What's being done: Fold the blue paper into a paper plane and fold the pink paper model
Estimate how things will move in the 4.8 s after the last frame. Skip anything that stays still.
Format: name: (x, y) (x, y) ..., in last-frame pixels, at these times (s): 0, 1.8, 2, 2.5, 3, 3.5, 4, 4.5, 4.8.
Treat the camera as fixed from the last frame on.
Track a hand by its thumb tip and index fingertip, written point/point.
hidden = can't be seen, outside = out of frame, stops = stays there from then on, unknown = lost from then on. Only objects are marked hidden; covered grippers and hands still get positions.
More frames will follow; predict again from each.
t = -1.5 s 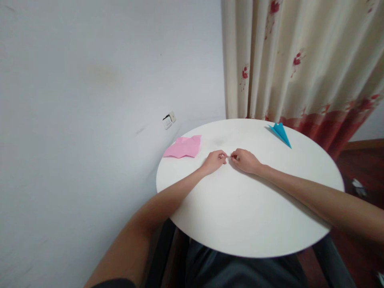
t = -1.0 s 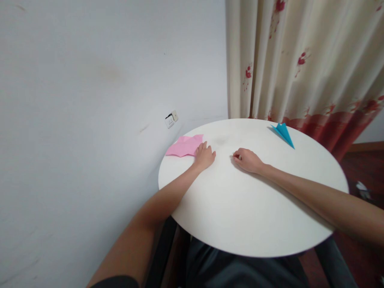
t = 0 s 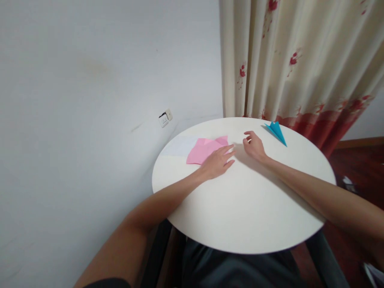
pink paper sheet: (206, 150) (224, 157) (224, 149) (225, 153) (227, 157) stops
left hand: (232, 160)/(236, 152) (216, 152)/(214, 153) (211, 141)/(211, 141) (208, 146)/(208, 135) (226, 162)/(228, 153) (225, 161)/(224, 151) (227, 160)/(225, 151) stops
right hand: (245, 140)/(243, 134) (234, 152)/(234, 154) (235, 141)/(237, 143) (236, 144)/(237, 138) (234, 151)/(229, 142) (225, 160)/(224, 151) stops

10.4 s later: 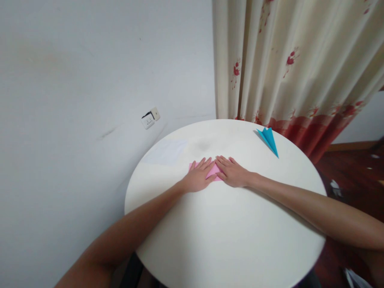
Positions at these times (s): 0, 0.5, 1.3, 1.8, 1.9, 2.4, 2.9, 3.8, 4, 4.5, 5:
left hand: (217, 175)/(215, 162) (213, 172)/(210, 160) (215, 175)/(215, 162) (211, 167)/(213, 161) (213, 169)/(216, 163) (217, 177)/(222, 168) (215, 174)/(214, 161) (217, 176)/(220, 167) (217, 176)/(218, 165) (217, 176)/(215, 162) (215, 173)/(206, 160)
right hand: (216, 173)/(215, 161) (226, 160)/(226, 163) (228, 159)/(223, 150) (216, 171)/(218, 177) (218, 173)/(217, 176) (218, 171)/(217, 159) (219, 174)/(219, 158) (221, 169)/(219, 155) (226, 176)/(221, 155) (216, 170)/(213, 158) unknown

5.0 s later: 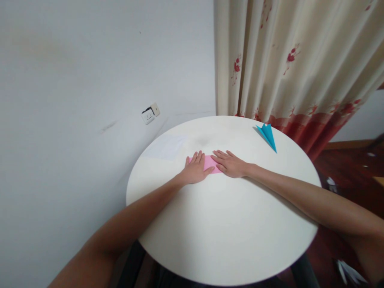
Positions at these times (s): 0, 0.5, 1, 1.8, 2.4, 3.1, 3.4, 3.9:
pink paper sheet: (211, 164) (212, 166) (212, 168) (210, 156) (214, 151) stops
left hand: (214, 166)/(205, 154) (215, 169)/(211, 156) (214, 170)/(213, 153) (206, 164)/(214, 164) (211, 168)/(210, 159) (205, 168)/(215, 162) (208, 166)/(215, 161) (210, 165)/(214, 164)

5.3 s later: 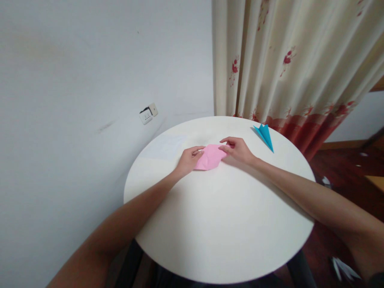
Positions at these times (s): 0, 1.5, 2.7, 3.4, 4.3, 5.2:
left hand: (204, 151)/(207, 148) (210, 166)/(212, 156) (211, 166)/(215, 158) (211, 167)/(216, 159) (211, 169)/(216, 160) (211, 167)/(212, 156)
right hand: (219, 147)/(220, 144) (221, 159)/(222, 143) (221, 161)/(220, 149) (219, 158)/(215, 152) (218, 158)/(213, 155) (218, 160)/(210, 156)

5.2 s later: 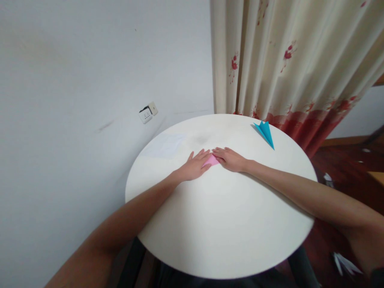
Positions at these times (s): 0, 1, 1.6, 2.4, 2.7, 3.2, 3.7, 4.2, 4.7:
pink paper sheet: (212, 160) (213, 159) (214, 160) (210, 157) (210, 156) (208, 157) (209, 157) (210, 157) (207, 151)
left hand: (211, 165)/(212, 154) (211, 165)/(215, 157) (211, 165)/(215, 156) (210, 162)/(207, 151) (210, 162)/(205, 150) (210, 163)/(205, 150) (209, 162)/(210, 156) (204, 161)/(209, 153) (200, 151)/(203, 148)
right hand: (217, 158)/(210, 154) (217, 157)/(214, 151) (218, 156)/(212, 152) (213, 163)/(213, 151) (215, 161)/(217, 149) (213, 162)/(210, 152) (214, 161)/(211, 157) (214, 159)/(212, 157) (214, 148)/(214, 143)

